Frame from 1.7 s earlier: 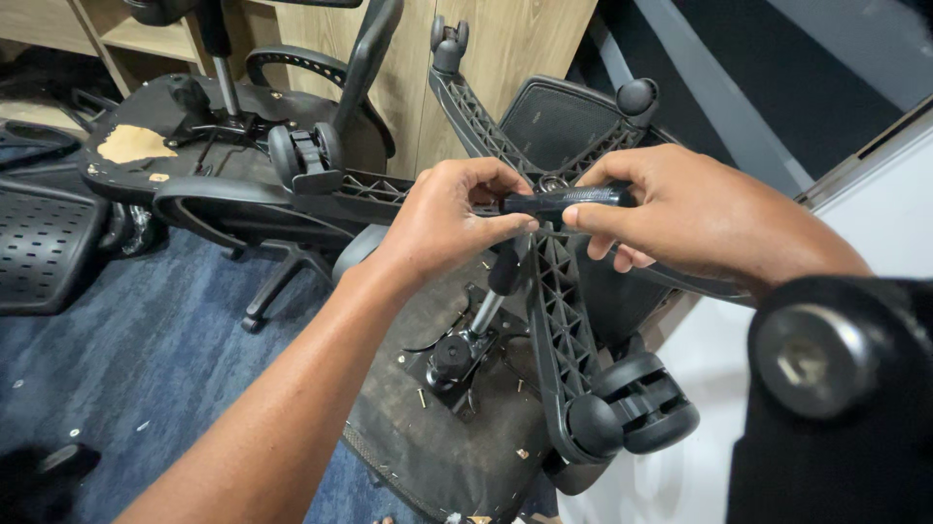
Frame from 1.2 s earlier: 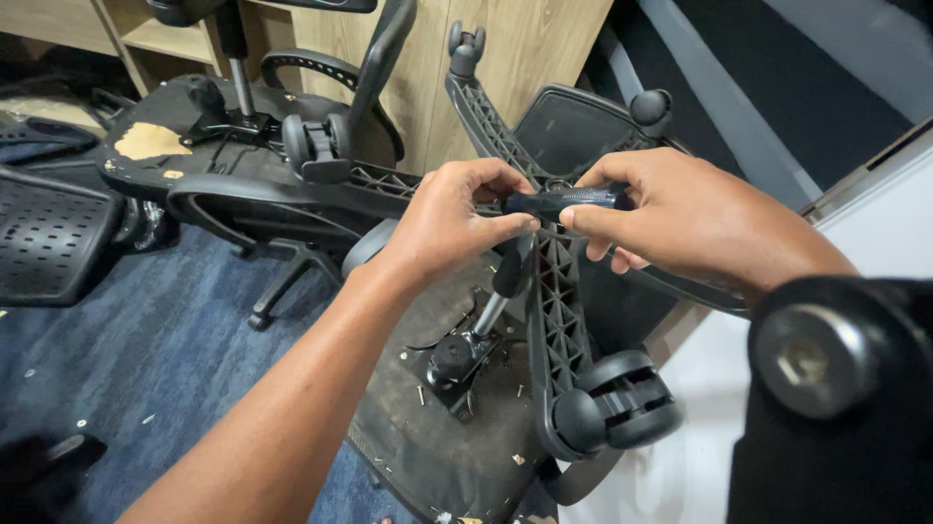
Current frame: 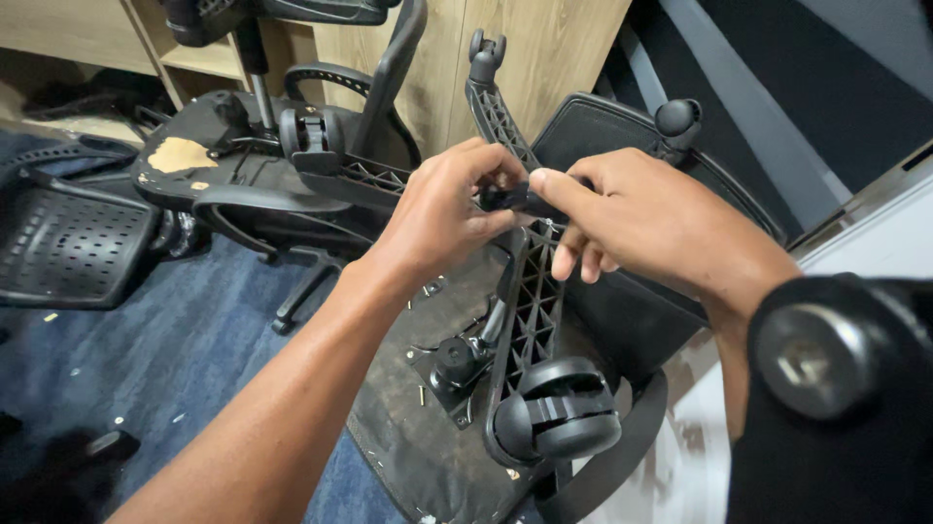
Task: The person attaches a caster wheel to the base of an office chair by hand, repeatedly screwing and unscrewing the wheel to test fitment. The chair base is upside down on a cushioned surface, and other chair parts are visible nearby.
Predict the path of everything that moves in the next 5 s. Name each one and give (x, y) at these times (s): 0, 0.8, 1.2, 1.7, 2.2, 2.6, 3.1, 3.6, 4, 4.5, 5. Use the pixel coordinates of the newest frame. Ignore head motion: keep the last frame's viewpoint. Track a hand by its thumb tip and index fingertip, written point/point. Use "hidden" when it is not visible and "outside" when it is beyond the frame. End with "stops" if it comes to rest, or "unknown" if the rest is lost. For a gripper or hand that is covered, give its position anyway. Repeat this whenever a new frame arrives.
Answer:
black-handled screwdriver: (525, 199) (552, 175) (537, 172) (547, 169) (544, 167) (540, 163) (535, 156) (542, 154) (547, 144) stops
left hand: (523, 218)/(514, 177) (522, 205)/(507, 171) (519, 198)/(509, 169) (515, 202)/(512, 174) (511, 201)/(499, 172) (507, 196)/(498, 167) (505, 186)/(495, 159) (512, 183)/(498, 157) (510, 180)/(497, 156) (511, 184)/(492, 151) (508, 189)/(501, 156)
right hand: (535, 181)/(545, 224) (573, 200)/(573, 168) (562, 154)/(588, 204) (588, 182)/(578, 152) (589, 183)/(583, 151) (584, 173)/(579, 147) (568, 120)/(588, 175) (566, 128)/(592, 179) (579, 144)/(577, 134) (581, 152)/(572, 107) (585, 143)/(592, 96)

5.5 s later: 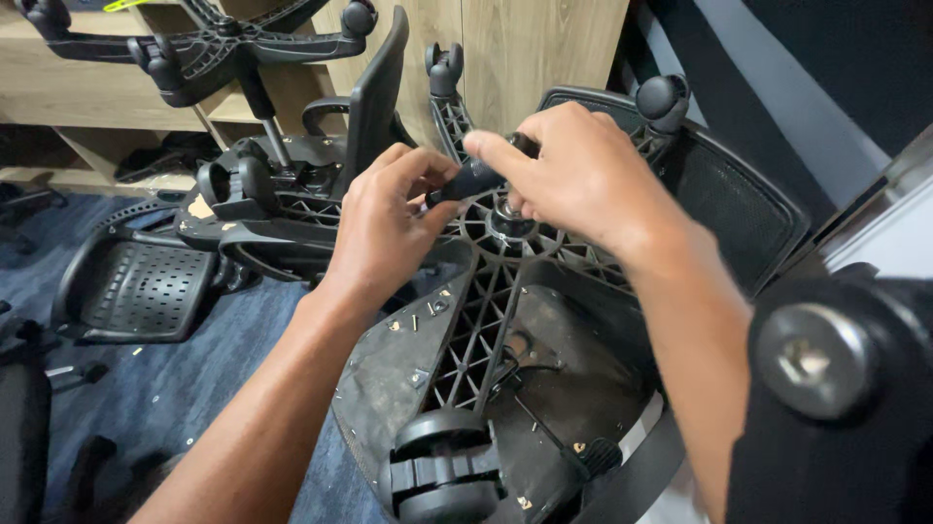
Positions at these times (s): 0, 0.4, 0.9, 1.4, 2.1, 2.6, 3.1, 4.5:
black-handled screwdriver: (472, 179) (473, 181) (456, 156) (438, 165) (427, 157) (446, 152) (434, 153) (462, 143)
left hand: (455, 210)/(451, 171) (452, 213)/(453, 176) (425, 219)/(419, 174) (434, 209)/(425, 151) (437, 197)/(417, 149) (450, 188)/(433, 154) (436, 195)/(440, 154) (455, 199)/(450, 162)
right hand: (485, 156)/(521, 190) (489, 166)/(515, 170) (430, 169)/(451, 117) (438, 162)/(445, 132) (430, 132)/(472, 127) (437, 112)/(471, 108) (438, 145)/(442, 125) (462, 154)/(451, 97)

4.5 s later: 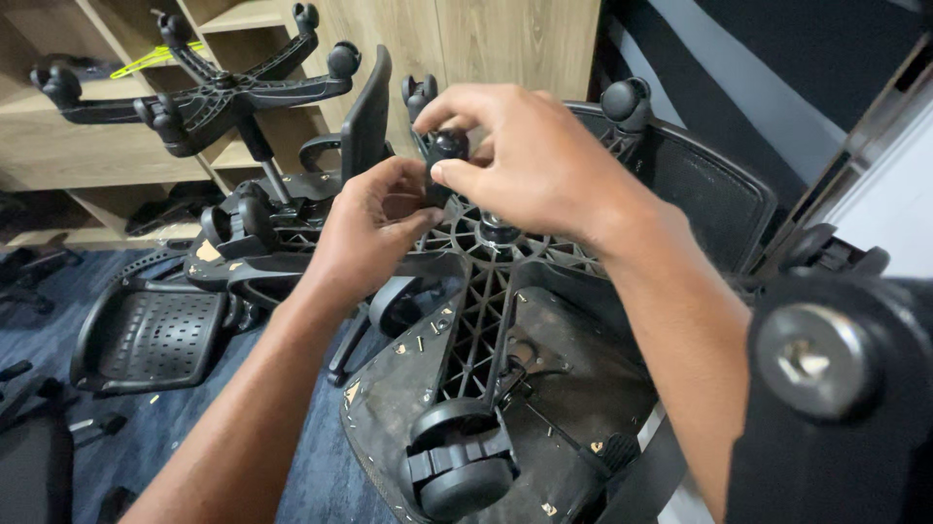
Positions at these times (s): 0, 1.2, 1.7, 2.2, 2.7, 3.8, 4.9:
black-handled screwdriver: (443, 163) (436, 168) (459, 134) (456, 136) (439, 145) (391, 177) (410, 179)
left hand: (442, 217)/(435, 183) (452, 209)/(443, 174) (477, 171)/(479, 140) (470, 183)/(471, 157) (463, 192)/(452, 152) (376, 132)/(368, 127) (423, 136)/(405, 116)
right hand: (441, 170)/(428, 122) (432, 153)/(435, 122) (460, 117)/(460, 83) (455, 124)/(452, 89) (439, 145)/(421, 98) (410, 232)/(417, 208) (403, 215)/(404, 195)

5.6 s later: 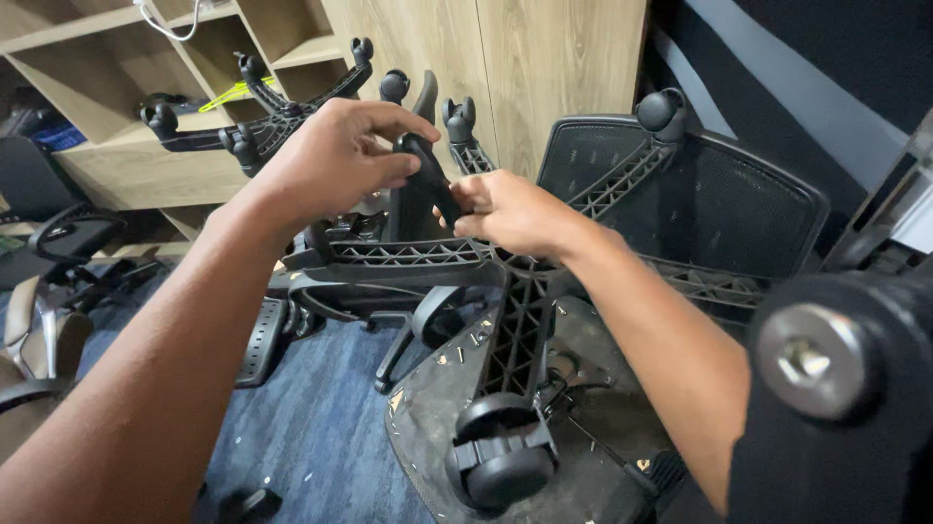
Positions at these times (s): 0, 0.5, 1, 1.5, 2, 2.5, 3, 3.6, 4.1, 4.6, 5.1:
black-handled screwdriver: (433, 180) (428, 179) (439, 186) (448, 186) (441, 186) (438, 187) (443, 135) (483, 206) (487, 202) (512, 196) (525, 206)
left hand: (413, 172)/(431, 141) (432, 157)/(423, 137) (434, 155)/(408, 150) (443, 149)/(414, 147) (413, 153)/(427, 149) (423, 149)/(419, 149) (420, 103)/(431, 84) (480, 172)/(474, 170) (478, 186)/(487, 165) (497, 190)/(532, 161) (537, 177)/(512, 154)
right hand: (451, 232)/(430, 203) (443, 225)/(457, 198) (441, 228)/(459, 191) (446, 235)/(458, 210) (464, 223)/(447, 206) (454, 239)/(455, 205) (470, 192)/(474, 160) (484, 234)/(493, 193) (496, 230)/(487, 215) (514, 236)/(523, 210) (515, 238)/(530, 214)

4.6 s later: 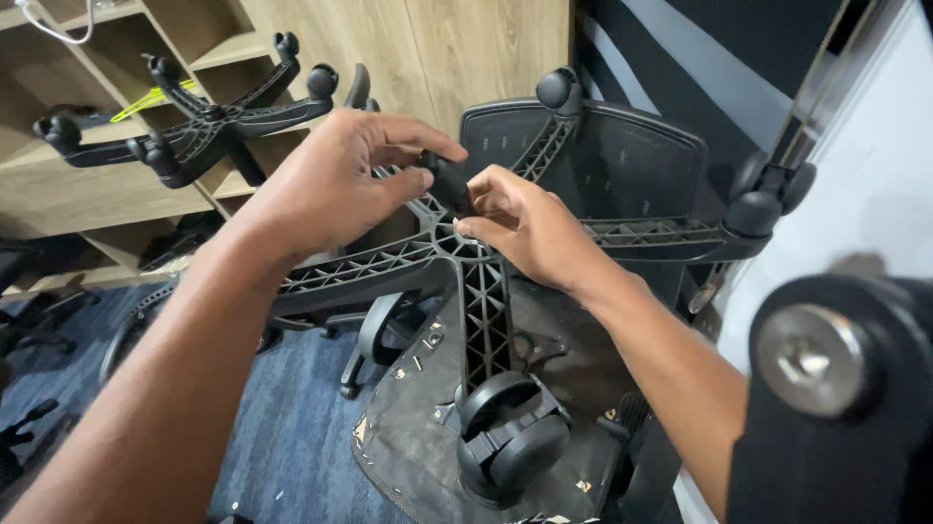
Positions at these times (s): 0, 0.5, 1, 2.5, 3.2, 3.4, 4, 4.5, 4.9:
left hand: (431, 184)/(462, 152) (469, 166)/(442, 145) (454, 180)/(445, 162) (442, 140)/(445, 150) (451, 135)/(456, 144) (449, 132)/(457, 141) (425, 163)/(451, 145) (434, 166)/(450, 153) (425, 169)/(452, 148)
right hand: (457, 227)/(464, 200) (458, 229)/(471, 203) (460, 250)/(462, 216) (452, 218)/(454, 193) (458, 212)/(463, 192) (460, 213)/(463, 191) (460, 201)/(456, 190) (450, 216)/(452, 202) (457, 214)/(464, 192)

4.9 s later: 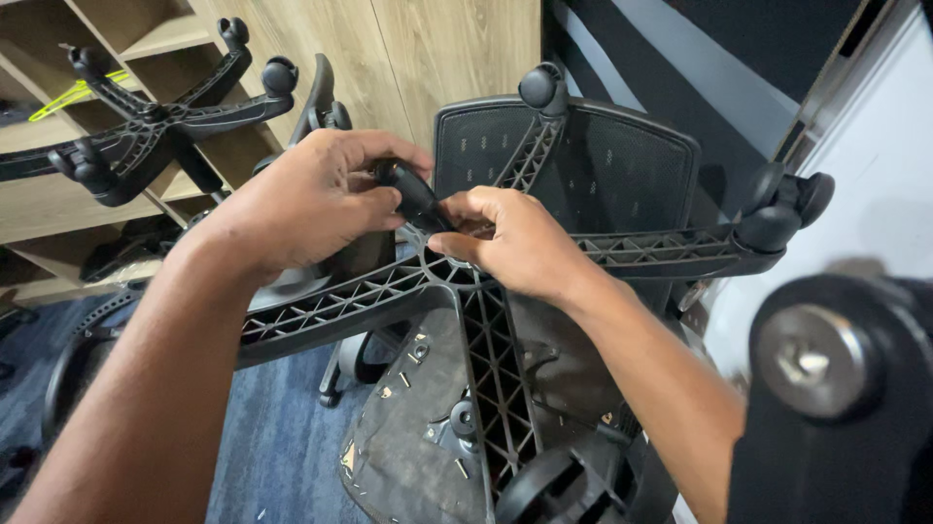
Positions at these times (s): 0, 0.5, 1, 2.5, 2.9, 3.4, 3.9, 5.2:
left hand: (398, 204)/(427, 176) (419, 168)/(422, 145) (402, 184)/(401, 179) (409, 162)/(383, 157) (408, 173)/(385, 188) (413, 181)/(391, 194) (419, 182)/(392, 178) (418, 180)/(404, 166)
right hand: (436, 245)/(440, 217) (424, 250)/(442, 216) (421, 239)/(436, 198) (418, 238)/(429, 214) (413, 240)/(435, 202) (416, 240)/(438, 194) (425, 257)/(436, 201) (433, 258)/(446, 222)

